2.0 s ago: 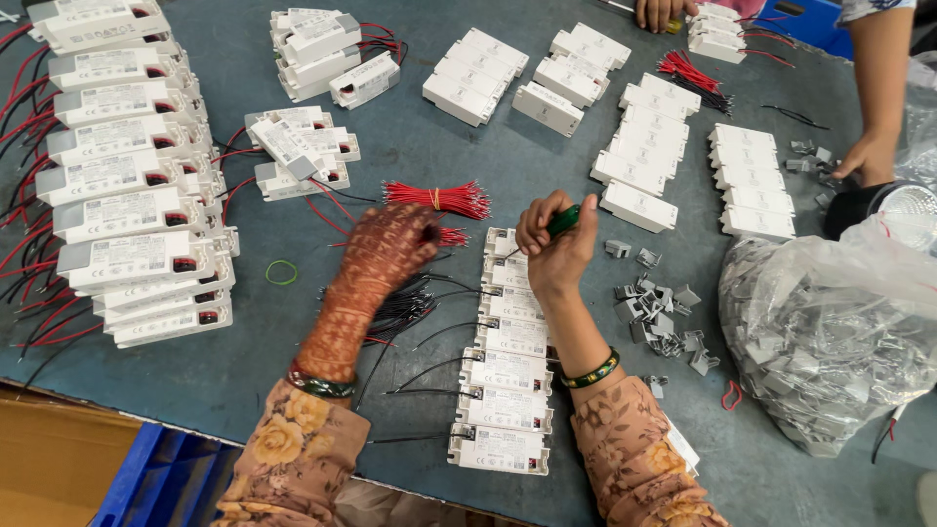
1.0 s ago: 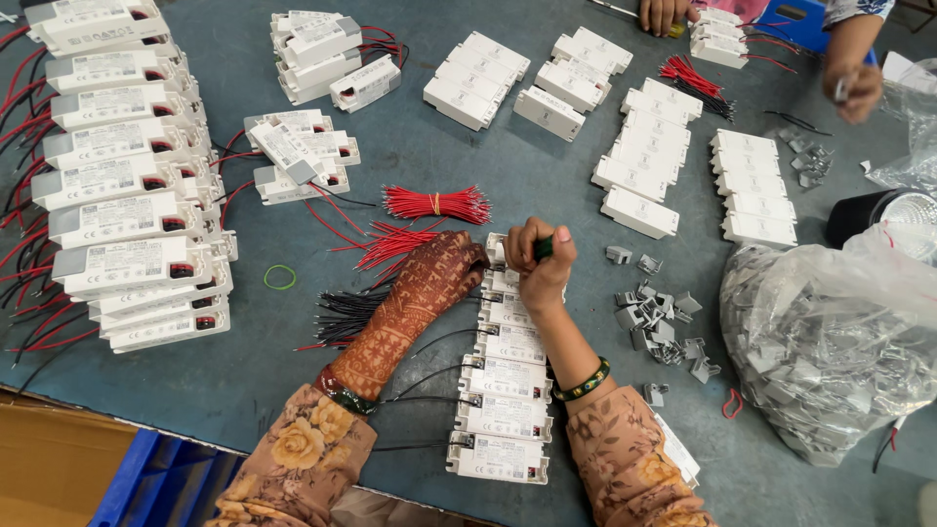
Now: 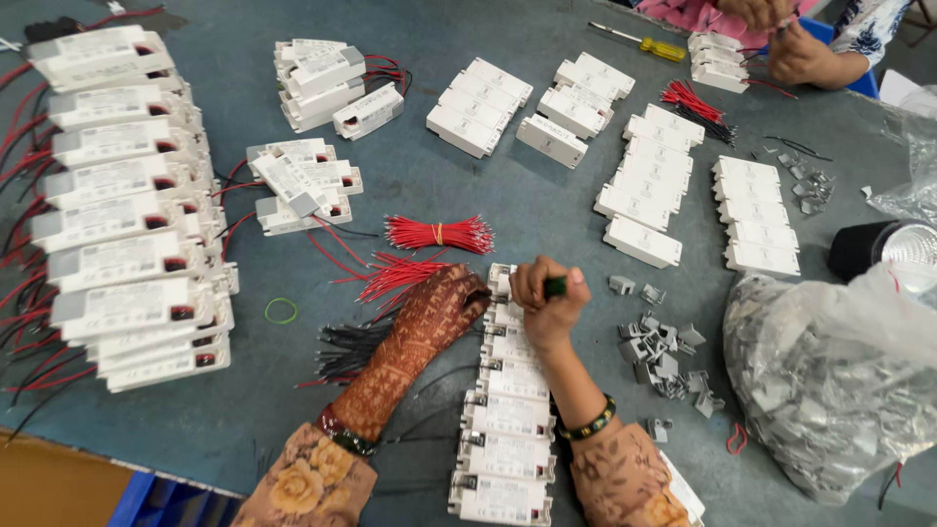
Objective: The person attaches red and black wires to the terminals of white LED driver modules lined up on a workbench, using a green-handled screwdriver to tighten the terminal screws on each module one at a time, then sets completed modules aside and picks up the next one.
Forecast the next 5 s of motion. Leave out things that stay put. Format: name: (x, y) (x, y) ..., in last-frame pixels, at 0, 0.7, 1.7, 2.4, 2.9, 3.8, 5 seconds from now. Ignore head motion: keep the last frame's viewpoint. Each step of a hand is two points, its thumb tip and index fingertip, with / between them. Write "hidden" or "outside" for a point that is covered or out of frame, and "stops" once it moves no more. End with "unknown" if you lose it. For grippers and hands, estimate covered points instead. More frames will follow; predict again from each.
green-handled screwdriver: (550, 288) (571, 313) (566, 288) (557, 265) (551, 270) (565, 275) (551, 260)
short black wire: hidden hidden hidden (432, 271) (470, 265) (496, 270) (501, 274)
left hand: (484, 304)/(479, 287) (489, 332)/(482, 311) (458, 308)/(465, 294) (441, 287)/(432, 262) (471, 270)/(469, 259) (488, 276)/(490, 268) (492, 282)/(497, 270)
right hand: (581, 270)/(543, 296) (607, 301)/(562, 326) (600, 266)/(560, 297) (591, 248)/(548, 268) (580, 257)/(540, 276) (602, 264)/(554, 278) (577, 240)/(544, 272)

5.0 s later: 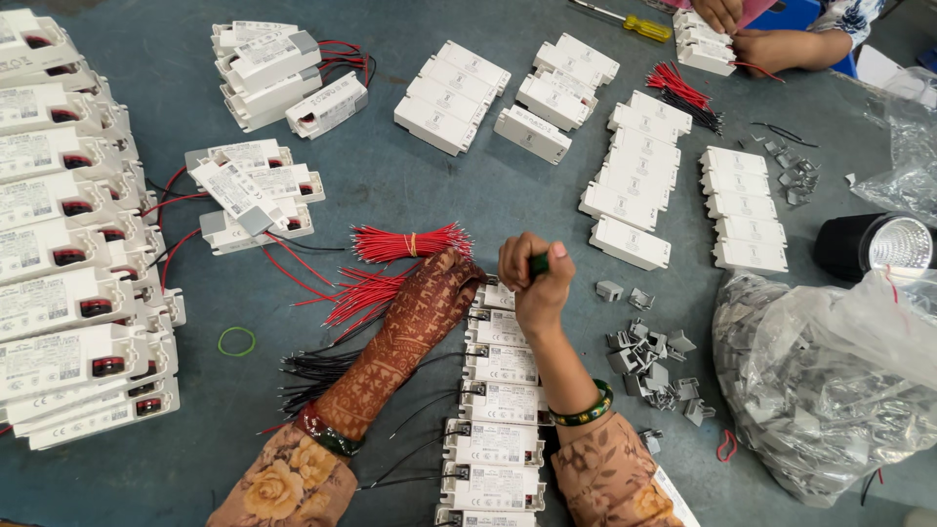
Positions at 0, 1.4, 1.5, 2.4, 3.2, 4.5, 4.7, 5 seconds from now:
green-handled screwdriver: (534, 265) (707, 435) (698, 452) (630, 440) (633, 432) (636, 418) stops
wired LED driver with grey cap: (236, 196) (236, 196) (236, 196) (236, 196) (244, 193) (195, 193) stops
loose bunch of red wires: (369, 296) (369, 296) (369, 296) (369, 296) (369, 296) (369, 296) (369, 296) (396, 303)
short black wire: (482, 278) (441, 252) stops
left hand: (472, 285)/(477, 272) (329, 283)/(329, 257) (374, 326)/(361, 283) (311, 250)/(328, 213) (314, 233)/(323, 225) (328, 255)/(330, 242) (335, 267)/(340, 250) (356, 282)/(357, 247)
right hand: (562, 244)/(527, 277) (776, 419)/(695, 451) (754, 428)/(690, 459) (666, 428)/(618, 447) (664, 418)/(617, 438) (668, 402)/(622, 426) stops

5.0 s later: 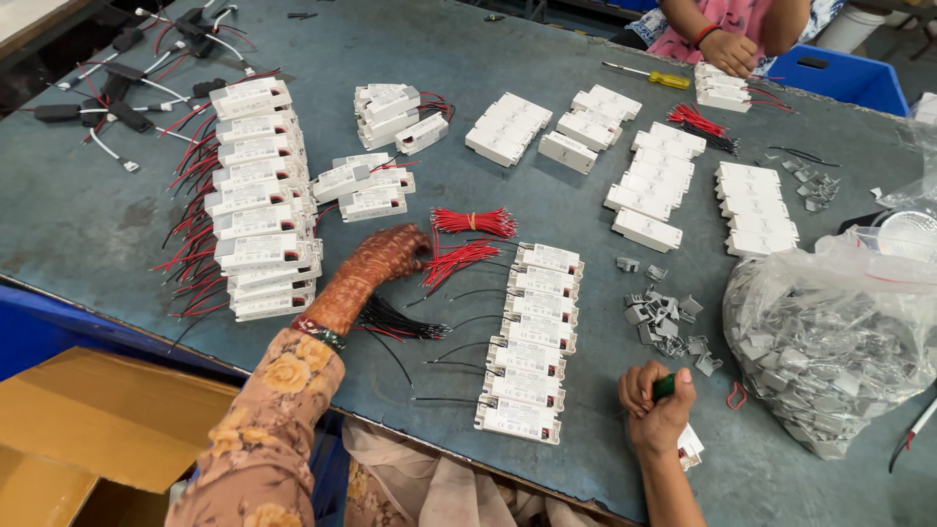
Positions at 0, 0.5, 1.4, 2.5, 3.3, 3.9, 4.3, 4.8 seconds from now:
green-handled screwdriver: (660, 388) (662, 386) (534, 439) (625, 483) (799, 482) (751, 454) (792, 470) (821, 454)
white LED driver module: (518, 420) (518, 420) (508, 419) (581, 453) stops
white LED driver module: (523, 389) (523, 389) (516, 389) (581, 420) stops
white LED driver module: (526, 360) (526, 360) (524, 360) (584, 387) stops
white LED driver module: (537, 332) (537, 332) (535, 333) (595, 359) stops
white LED driver module: (542, 307) (542, 307) (538, 306) (597, 333) stops
white LED driver module: (543, 283) (543, 283) (543, 283) (599, 306) stops
white LED driver module: (549, 259) (549, 259) (555, 262) (603, 284) stops
loose bunch of red wires: (460, 259) (463, 254) (453, 287) stops
short red wire: hidden hidden hidden hidden hidden (504, 286) (531, 412) (537, 423)
left hand: (430, 265)/(433, 242) (464, 266)/(448, 231) (559, 267)/(562, 231) (553, 242)/(552, 217) (406, 250)/(389, 242) (470, 300)/(475, 279) (520, 414)/(539, 403) (534, 428)/(542, 417)
right hand: (688, 369)/(650, 398) (689, 368)/(650, 397) (507, 451)/(510, 398) (586, 491)/(599, 433) (841, 476)/(781, 484) (779, 440)/(739, 457) (823, 464)/(789, 475) (841, 444)/(808, 464)

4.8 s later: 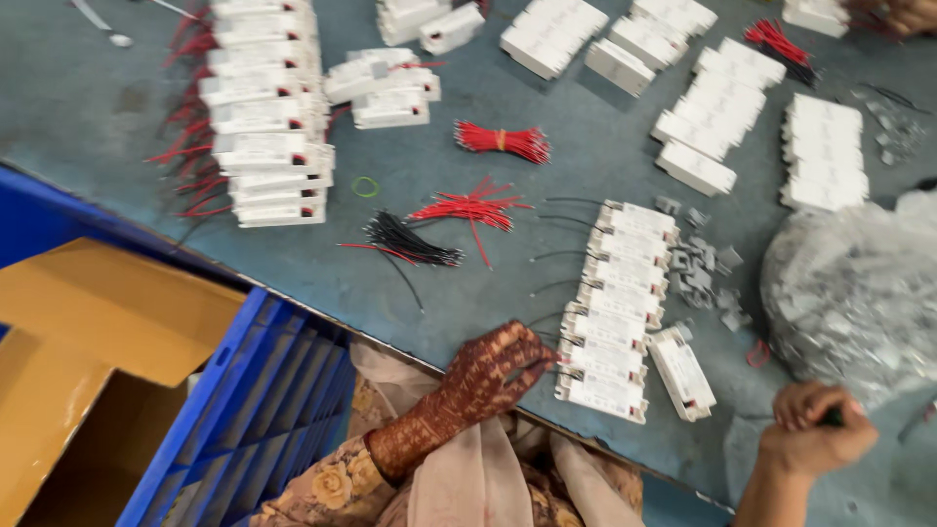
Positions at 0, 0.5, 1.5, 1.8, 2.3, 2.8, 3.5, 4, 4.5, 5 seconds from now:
green-handled screwdriver: (829, 417) (800, 418) (708, 419) (656, 397) (643, 395) (623, 392) (620, 394) (624, 401) (693, 401) (708, 410)
short red wire: (548, 360) (556, 373) (560, 374) (560, 376) (562, 376) (562, 377) (564, 377) (564, 376) (541, 376) (541, 376)
left hand: (544, 364)/(553, 355) (540, 384)/(541, 376) (549, 382)/(551, 370) (549, 389)/(549, 373) (551, 391)/(551, 374) (548, 399)/(551, 376) (553, 389)/(553, 369) (554, 390)/(555, 371) (489, 337)/(489, 310) (500, 218)/(490, 206)
right hand: (853, 410)/(812, 424) (834, 402)/(798, 422) (760, 405)/(704, 433) (696, 375)/(654, 411) (674, 373)/(639, 410) (643, 371)/(616, 408) (642, 377)/(613, 413) (649, 390)/(617, 419) (735, 384)/(689, 411) (752, 392)/(705, 422)

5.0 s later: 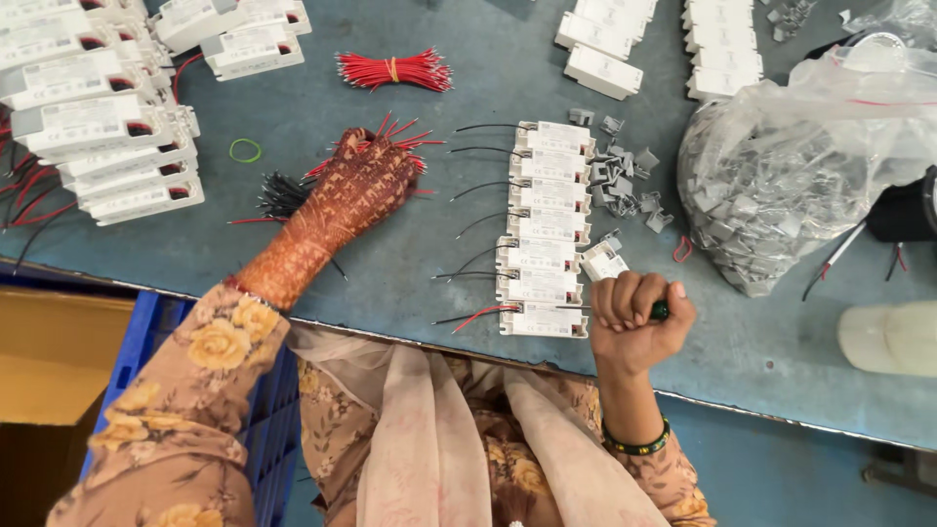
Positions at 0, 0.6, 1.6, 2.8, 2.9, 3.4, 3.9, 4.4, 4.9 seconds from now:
green-handled screwdriver: (644, 309) (587, 270) (565, 283) (616, 281) (629, 286) (628, 270) (584, 226) (581, 235) (575, 247)
short red wire: (414, 190) (496, 274) (505, 271) (477, 275) stops
short red wire: hidden hidden hidden hidden hidden (432, 148) (495, 245) (503, 246) (503, 248)
left hand: (414, 159)/(402, 147) (488, 283)/(486, 270) (499, 291)/(493, 282) (405, 120)/(391, 108) (413, 124)/(406, 114) (440, 158)/(440, 146) (489, 253)/(486, 238) (496, 259)/(496, 239) (496, 268)/(496, 248)
right hand: (680, 283)/(643, 320) (614, 242)/(586, 282) (585, 258)/(563, 298) (644, 252)/(617, 291) (658, 256)/(628, 295) (657, 240)/(626, 281) (609, 192)/(585, 235) (607, 204)/(582, 247) (599, 218)/(575, 261)

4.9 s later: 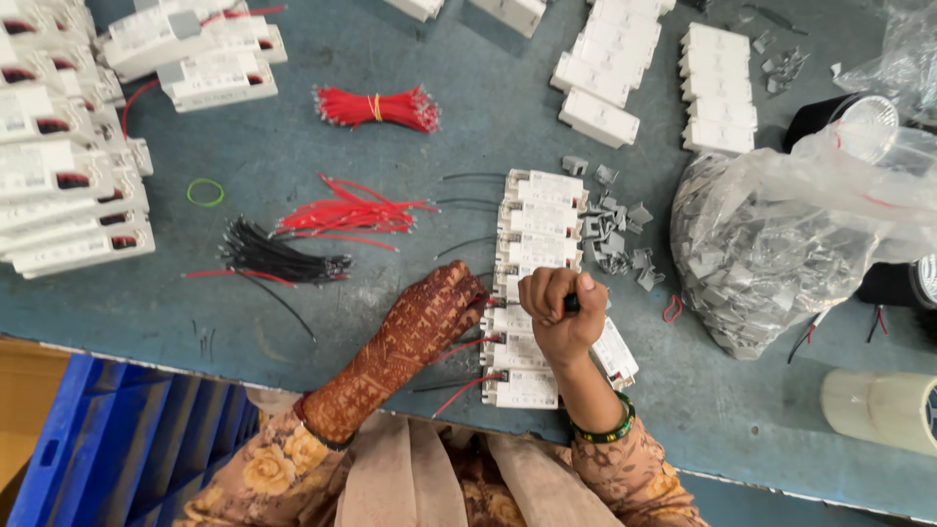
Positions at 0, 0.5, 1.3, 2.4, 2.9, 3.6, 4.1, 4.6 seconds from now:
green-handled screwdriver: (562, 303) (557, 309) (557, 282) (576, 254) (569, 260) (570, 251) (610, 234) (605, 239)
short red wire: (486, 300) (490, 300) (488, 300) (460, 311) stops
short red wire: hidden hidden hidden (498, 269) (500, 268) (504, 266) (466, 275) (466, 275)
left hand: (478, 314)/(479, 292) (484, 316)/(484, 292) (477, 294)/(481, 284) (492, 269)/(492, 255) (497, 275)/(495, 259) (503, 268)/(503, 260) (398, 198)/(402, 175) (375, 194)/(379, 185)
right hand: (588, 276)/(561, 316) (578, 284)/(553, 325) (575, 251)/(558, 292) (603, 223)/(576, 264) (594, 228)/(570, 271) (596, 218)/(575, 261) (637, 204)/(611, 241) (633, 209)/(603, 245)

